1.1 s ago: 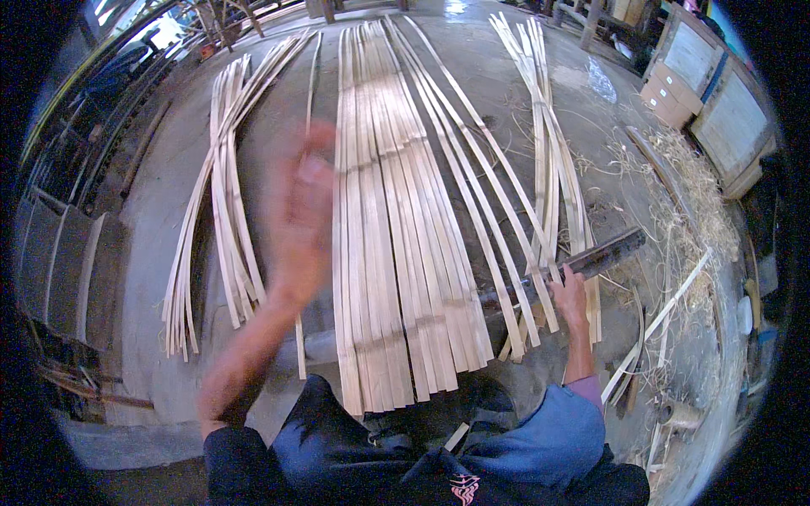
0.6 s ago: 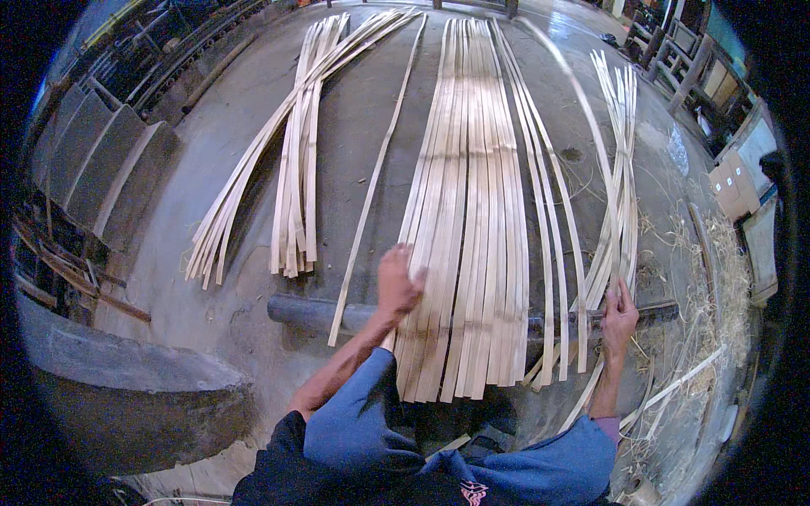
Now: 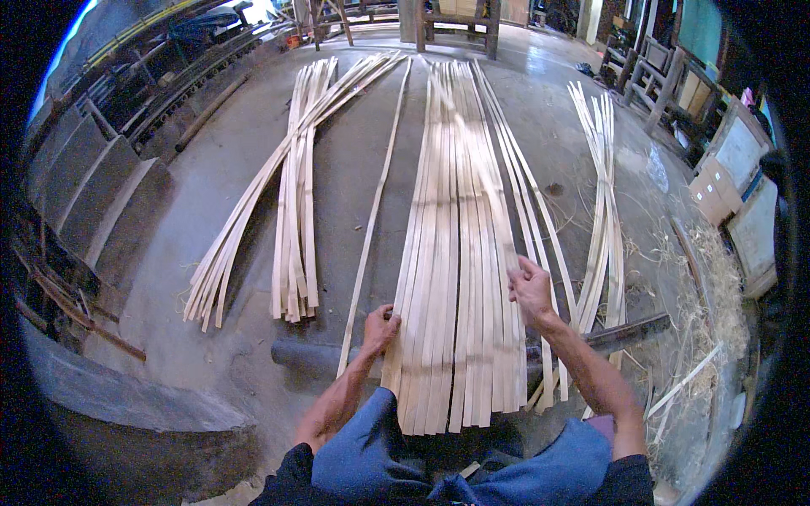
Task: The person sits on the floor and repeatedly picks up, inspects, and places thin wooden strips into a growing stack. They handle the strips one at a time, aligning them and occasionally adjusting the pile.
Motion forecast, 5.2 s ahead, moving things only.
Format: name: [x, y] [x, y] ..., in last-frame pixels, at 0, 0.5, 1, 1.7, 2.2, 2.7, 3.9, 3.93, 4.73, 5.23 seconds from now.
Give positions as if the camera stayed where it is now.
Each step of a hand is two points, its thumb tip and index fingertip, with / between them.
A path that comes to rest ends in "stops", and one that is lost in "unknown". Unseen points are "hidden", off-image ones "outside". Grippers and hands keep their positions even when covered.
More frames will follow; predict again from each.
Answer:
long thin pale bamboo strip: [482, 168] [410, 178] [407, 197] [406, 207] [479, 172] [481, 213] [489, 230] stops
left hand: [398, 318]/[394, 307] [396, 315]/[395, 308] [384, 306]/[380, 293] [367, 299]/[357, 289] [433, 339]/[424, 307] [470, 375]/[474, 339] [478, 361]/[484, 325] [478, 361]/[484, 326] [481, 365]/[485, 327] [482, 370]/[487, 338]
right hand: [509, 271]/[512, 260] [398, 320]/[404, 321] [361, 363]/[368, 354] [375, 339]/[388, 327] [461, 276]/[472, 256] [489, 318]/[492, 306] [482, 369]/[495, 345] [483, 369]/[495, 345] [484, 369]/[499, 344] [491, 355]/[506, 332]

